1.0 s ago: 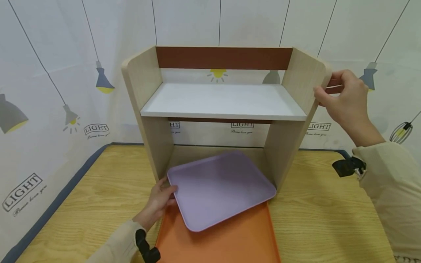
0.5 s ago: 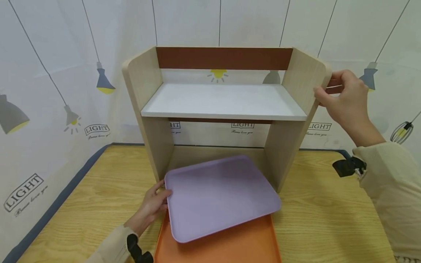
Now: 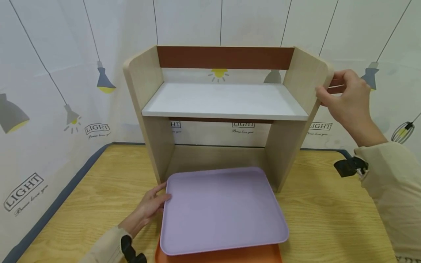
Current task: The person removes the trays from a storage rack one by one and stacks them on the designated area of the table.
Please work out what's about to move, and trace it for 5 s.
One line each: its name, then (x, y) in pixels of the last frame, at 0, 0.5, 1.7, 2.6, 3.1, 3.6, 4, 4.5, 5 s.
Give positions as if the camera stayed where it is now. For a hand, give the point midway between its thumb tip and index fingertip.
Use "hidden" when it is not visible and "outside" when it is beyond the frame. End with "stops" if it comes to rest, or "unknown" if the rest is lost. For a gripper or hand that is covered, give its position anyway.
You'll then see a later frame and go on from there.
purple plastic tray: (222, 208) (220, 220) (218, 227) stops
left hand: (172, 186) (172, 192) (171, 197) (173, 196) (174, 195) (175, 196) (175, 197) (172, 192) (147, 169)
right hand: (319, 86) (319, 87) (318, 86) (318, 87) (319, 87) (319, 87) (318, 87) (316, 88) (320, 106)

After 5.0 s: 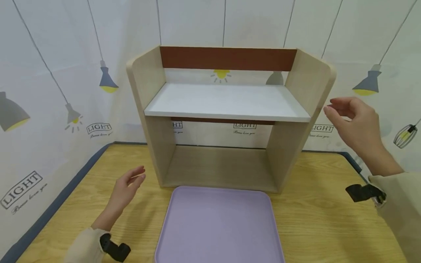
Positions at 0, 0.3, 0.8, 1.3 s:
left hand: (149, 169) (140, 158) stops
right hand: (322, 107) (314, 132) (301, 157) unknown

